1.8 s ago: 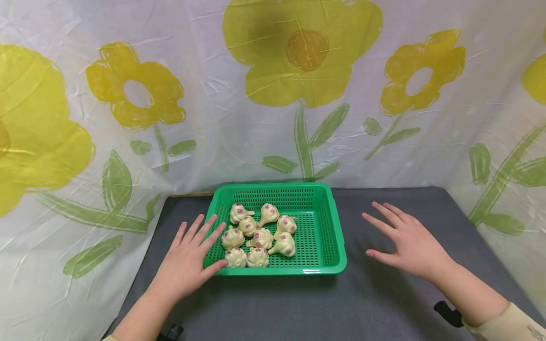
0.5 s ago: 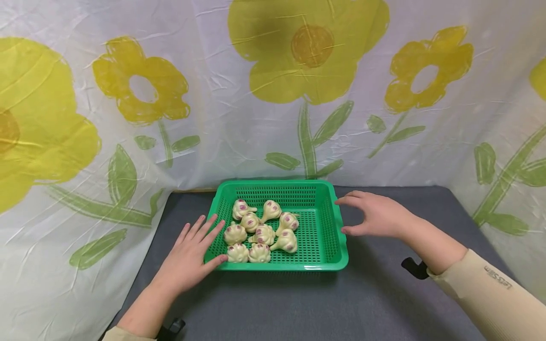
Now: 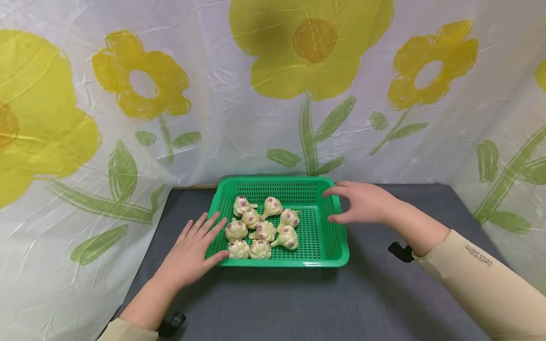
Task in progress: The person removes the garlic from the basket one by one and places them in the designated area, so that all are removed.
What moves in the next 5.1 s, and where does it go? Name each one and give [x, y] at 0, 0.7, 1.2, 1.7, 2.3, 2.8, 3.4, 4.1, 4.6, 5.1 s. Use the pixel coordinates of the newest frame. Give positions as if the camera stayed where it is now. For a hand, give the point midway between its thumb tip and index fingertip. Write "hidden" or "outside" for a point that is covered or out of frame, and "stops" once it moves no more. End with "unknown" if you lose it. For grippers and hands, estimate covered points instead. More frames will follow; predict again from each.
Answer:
white garlic bulb: [288, 238] [288, 238] [288, 238] [288, 238] [288, 238] [285, 240] [288, 240] [288, 224] [299, 209] [324, 196]
right hand: [319, 208] [300, 212] [286, 216] [277, 224] [274, 236] [276, 238] [279, 239] [280, 223] [293, 209] [316, 196]

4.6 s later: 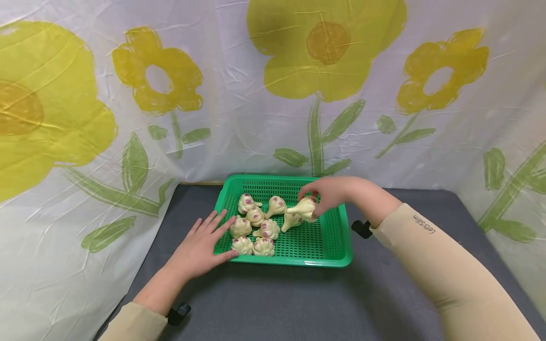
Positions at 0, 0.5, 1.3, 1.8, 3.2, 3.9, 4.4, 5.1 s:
white garlic bulb: [305, 208] [330, 196] [368, 196] [370, 208] [372, 213] stops
right hand: [299, 208] [322, 196] [359, 197] [360, 208] [366, 213] [370, 208] [368, 199] [344, 188]

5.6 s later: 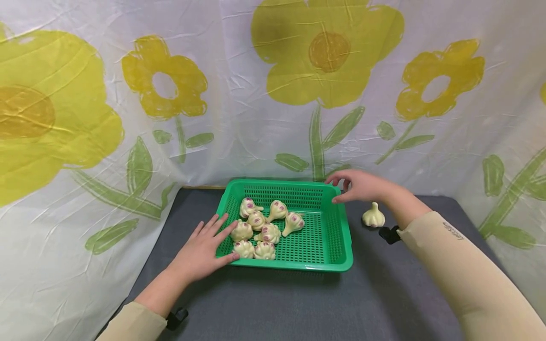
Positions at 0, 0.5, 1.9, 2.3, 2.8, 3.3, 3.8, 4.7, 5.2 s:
white garlic bulb: [293, 223] [293, 223] [293, 222] [294, 224] [294, 227] [293, 228] [292, 228] [292, 215] [302, 204]
right hand: [321, 193] [296, 200] [283, 217] [284, 221] [285, 222] [284, 226] [285, 226] [285, 213] [294, 204]

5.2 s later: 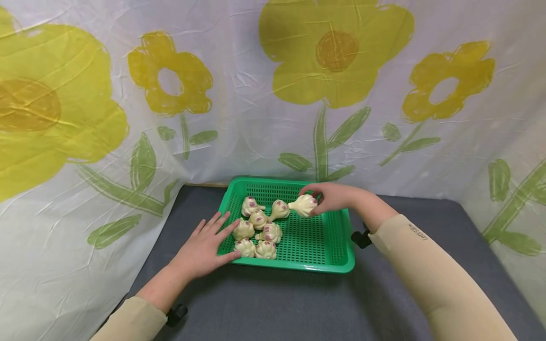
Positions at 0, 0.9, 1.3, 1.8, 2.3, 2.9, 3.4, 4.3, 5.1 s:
white garlic bulb: [305, 205] [347, 192] [379, 193] [405, 201] [406, 216] [401, 219] stops
right hand: [297, 204] [338, 192] [369, 193] [396, 201] [399, 215] [392, 219] [392, 216] [395, 220] [396, 218]

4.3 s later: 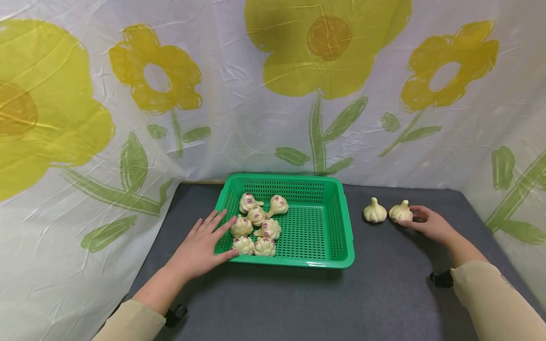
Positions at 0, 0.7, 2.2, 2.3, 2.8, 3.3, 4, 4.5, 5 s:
right hand: [396, 213] [397, 211] [405, 204] [406, 202] [400, 194] [375, 188] [332, 183] [296, 182] [275, 194]

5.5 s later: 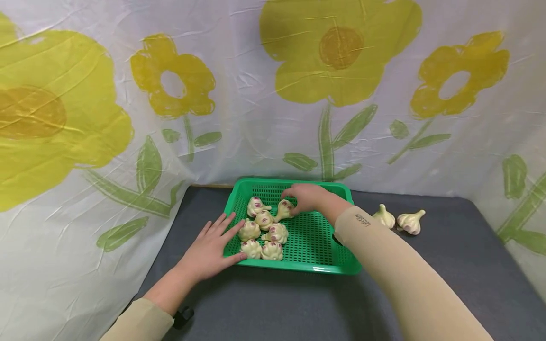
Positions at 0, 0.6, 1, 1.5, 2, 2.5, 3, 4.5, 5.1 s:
white garlic bulb: [285, 209] [284, 210] [286, 212] [289, 213] [291, 210] [294, 200] [309, 186] [425, 190] [445, 208]
right hand: [278, 207] [278, 212] [280, 214] [284, 214] [285, 209] [288, 200] [302, 186] [415, 188] [436, 207]

